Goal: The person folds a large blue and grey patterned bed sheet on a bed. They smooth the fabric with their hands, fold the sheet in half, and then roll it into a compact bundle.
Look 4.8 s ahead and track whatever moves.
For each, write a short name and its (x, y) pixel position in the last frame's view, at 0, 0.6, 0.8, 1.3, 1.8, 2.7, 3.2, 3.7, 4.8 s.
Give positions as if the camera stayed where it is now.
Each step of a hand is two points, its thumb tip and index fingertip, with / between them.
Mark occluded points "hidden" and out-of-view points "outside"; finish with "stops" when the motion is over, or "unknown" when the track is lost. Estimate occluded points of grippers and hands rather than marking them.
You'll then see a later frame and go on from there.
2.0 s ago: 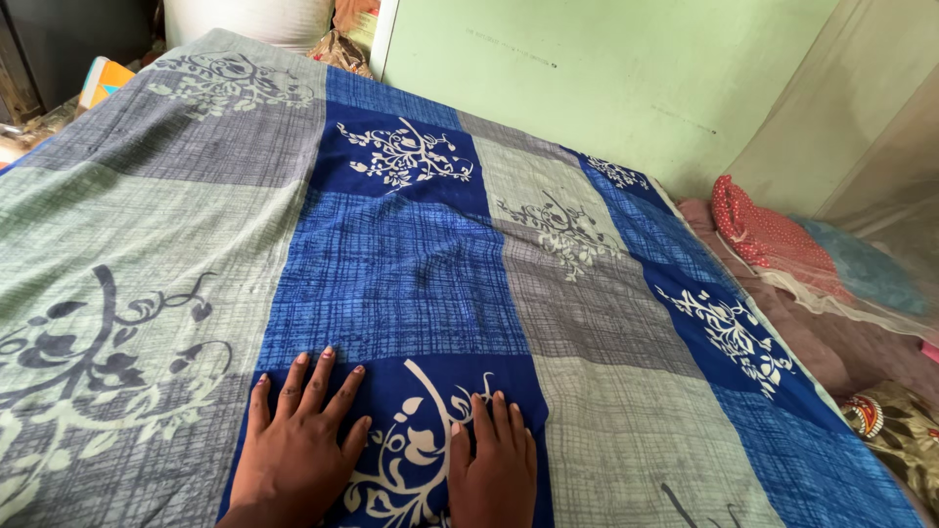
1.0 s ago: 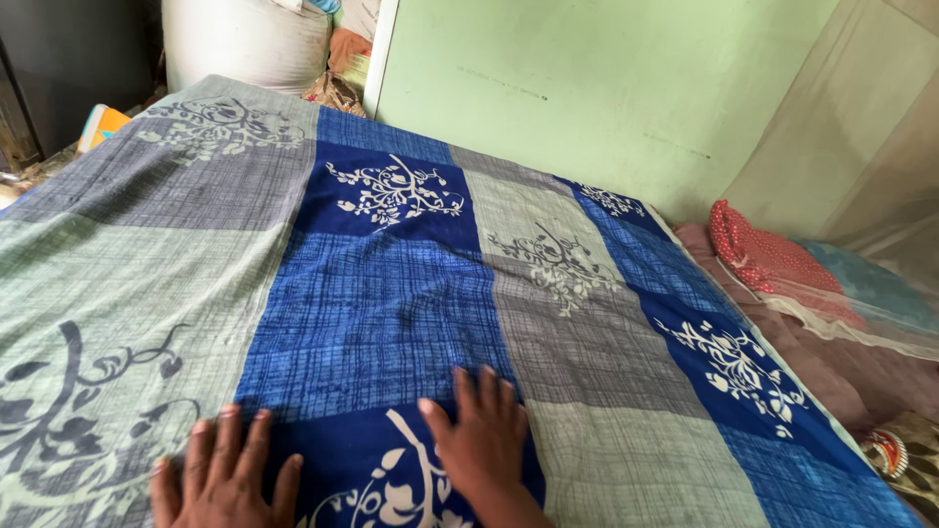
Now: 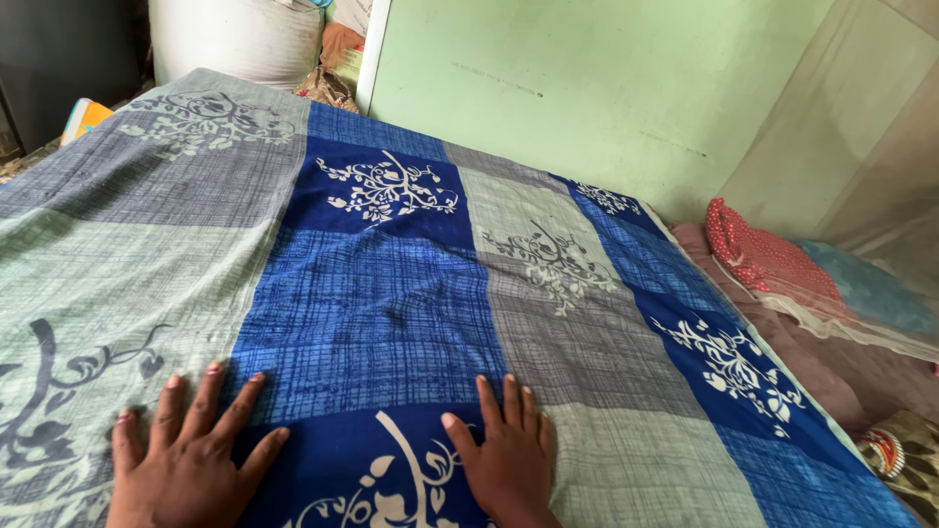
left hand: (280, 437)/(257, 369) (380, 464)/(390, 396) (396, 486)/(396, 417) (396, 489)/(399, 425) (401, 499)/(404, 426) (405, 450)/(391, 436) (523, 515)/(512, 445) (537, 521)/(526, 458) (511, 477)/(503, 413)
right hand: (450, 418)/(488, 380) (390, 445)/(411, 392) (401, 465)/(426, 406) (402, 476)/(423, 415) (423, 488)/(433, 420) (549, 483)/(546, 424) (537, 502)/(534, 438) (595, 490)/(597, 435) (580, 461)/(580, 411)

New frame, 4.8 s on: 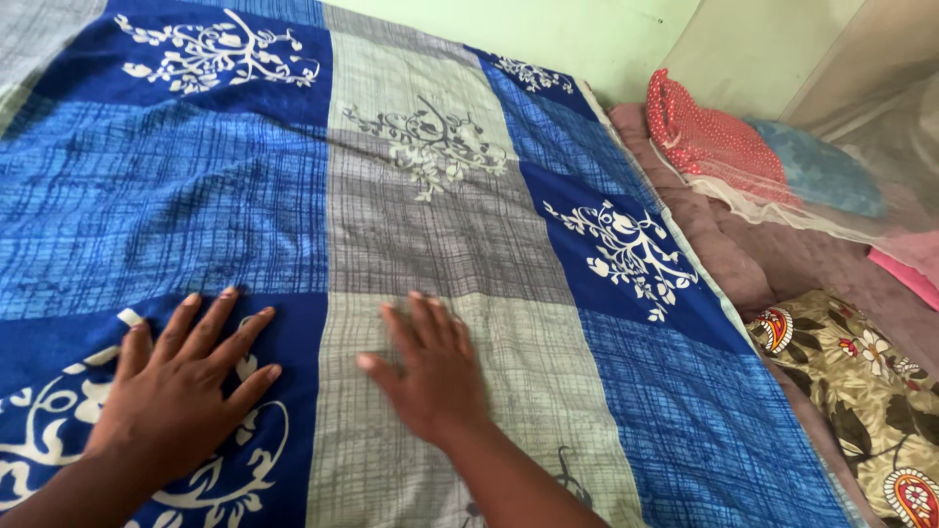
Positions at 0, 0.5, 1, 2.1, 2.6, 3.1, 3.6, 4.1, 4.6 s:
left hand: (271, 377)/(265, 303) (279, 364)/(269, 313) (378, 395)/(374, 326) (413, 373)/(407, 318) (362, 402)/(319, 338) (365, 364)/(375, 295) (411, 341)/(398, 287) (362, 375)/(331, 304) (282, 344)/(252, 299)
right hand: (364, 358)/(390, 304) (443, 356)/(470, 318) (402, 360)/(423, 308) (429, 385)/(433, 333) (476, 388)/(499, 335) (505, 361)/(530, 321) (423, 342)/(430, 299) (472, 362)/(499, 313) (409, 340)/(432, 300)

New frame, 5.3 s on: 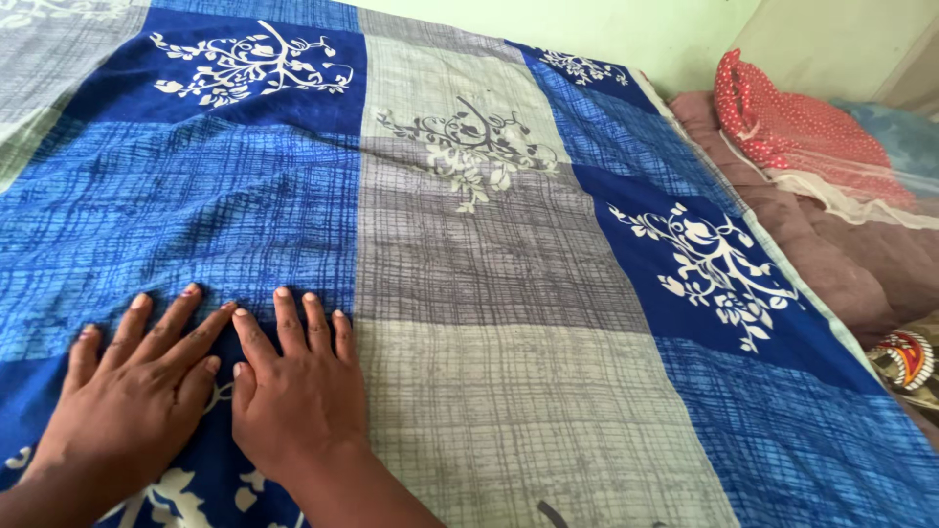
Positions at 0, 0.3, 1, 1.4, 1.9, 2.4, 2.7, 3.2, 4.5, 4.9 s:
left hand: (212, 372)/(226, 309) (171, 377)/(138, 306) (204, 390)/(203, 312) (172, 396)/(210, 339) (132, 331)/(130, 293) (171, 355)/(138, 281) (161, 378)/(126, 302) outside outside outside
right hand: (239, 366)/(246, 308) (248, 377)/(289, 308) (191, 365)/(208, 301) (203, 372)/(234, 304) (208, 338)/(240, 280) (161, 348)/(184, 293) (212, 350)/(245, 290) (253, 332)/(307, 277) outside/(42, 326) outside/(31, 329)

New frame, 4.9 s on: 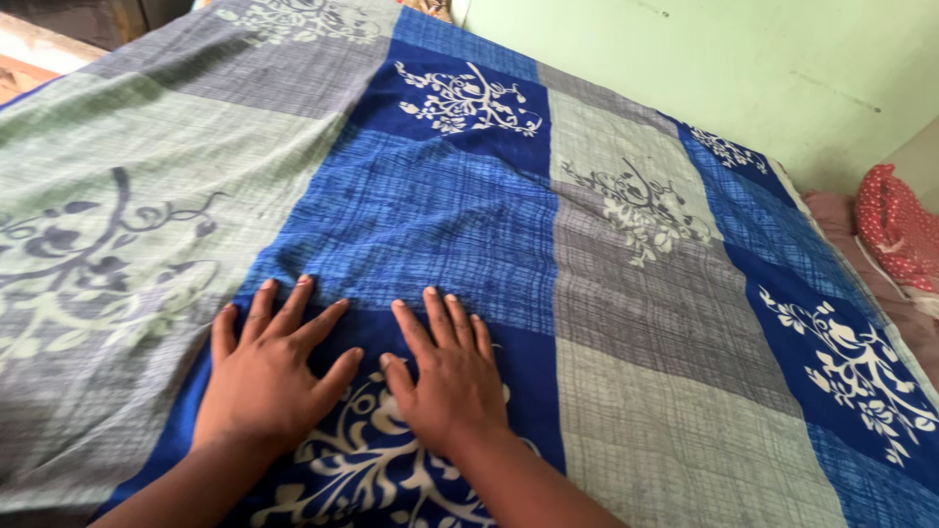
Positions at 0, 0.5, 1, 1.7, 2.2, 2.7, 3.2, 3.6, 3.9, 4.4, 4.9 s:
left hand: (355, 357)/(342, 294) (331, 391)/(326, 313) (229, 385)/(208, 295) (207, 361)/(201, 270) (95, 373)/(67, 273) (20, 403)/(4, 304) outside/(129, 458) (141, 478)/(197, 369) (135, 421)/(140, 312) (99, 403)/(105, 296) (117, 388)/(106, 295)
right hand: (388, 357)/(403, 301) (389, 398)/(414, 335) (416, 393)/(455, 341) (242, 357)/(284, 295) (259, 352)/(317, 303) outside/(48, 410) outside (140, 482)/(165, 426) (109, 491)/(178, 391) (99, 497)/(163, 404) (119, 480)/(174, 387)

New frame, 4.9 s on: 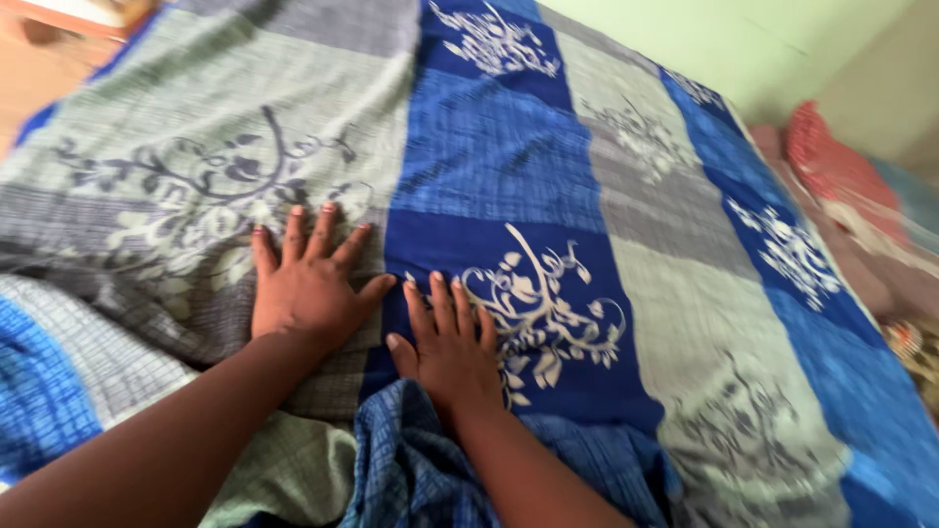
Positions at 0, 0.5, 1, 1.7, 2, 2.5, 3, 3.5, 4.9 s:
blue and grey patterned bed sheet: (455, 249) (455, 249) (463, 251) (467, 255) (468, 258) (470, 258) (474, 253) (470, 254) (465, 263)
left hand: (386, 279)/(356, 219) (389, 305)/(368, 250) (485, 403)/(487, 340) (521, 337)/(513, 328) (581, 415)/(538, 408) (548, 335)/(529, 317) (458, 246)/(454, 197) (668, 395)/(570, 327) (571, 410)/(585, 381)
right hand: (389, 338)/(408, 282) (409, 400)/(428, 336) (554, 436)/(556, 415) (568, 444)/(589, 445) outside/(544, 502) (649, 383)/(654, 363) (603, 445)/(583, 408) (625, 364)/(606, 362) (562, 419)/(547, 376)

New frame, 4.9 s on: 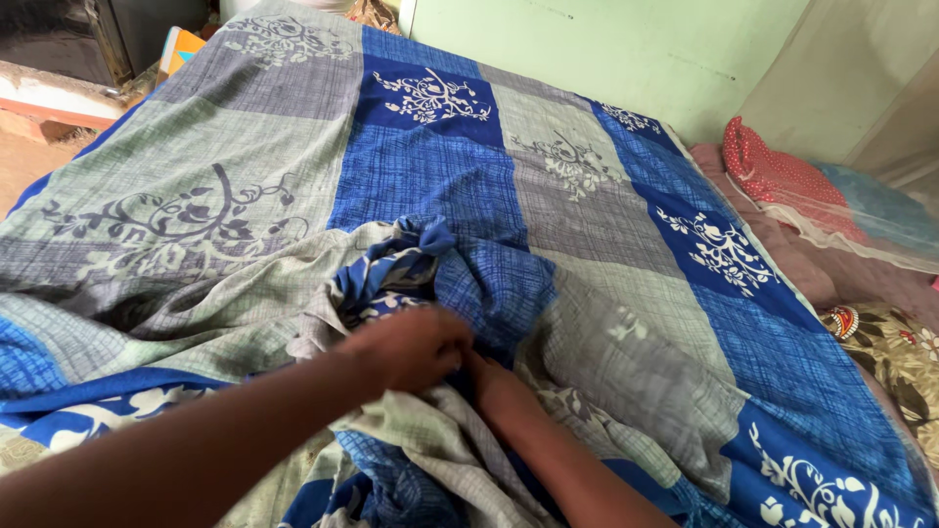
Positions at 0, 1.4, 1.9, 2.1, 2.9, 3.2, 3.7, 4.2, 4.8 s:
blue and grey patterned bed sheet: (423, 279) (439, 269) (442, 272) (438, 272) (448, 266) (452, 266) (445, 271) stops
left hand: (451, 358)/(467, 337) (302, 320)/(327, 264) (474, 413)/(455, 389) (445, 451)/(468, 383) (394, 464)/(421, 477) (536, 486)/(514, 520) (409, 434)/(441, 337) (342, 495)/(354, 497) (409, 357)/(450, 308)
right hand: (471, 381)/(458, 348) (472, 323)/(454, 349) (481, 389)/(482, 397) (497, 390)/(480, 390) (632, 263)/(625, 255) (587, 288)/(566, 270) (515, 359)/(528, 315) (546, 472)/(534, 441) (517, 416)/(510, 405)

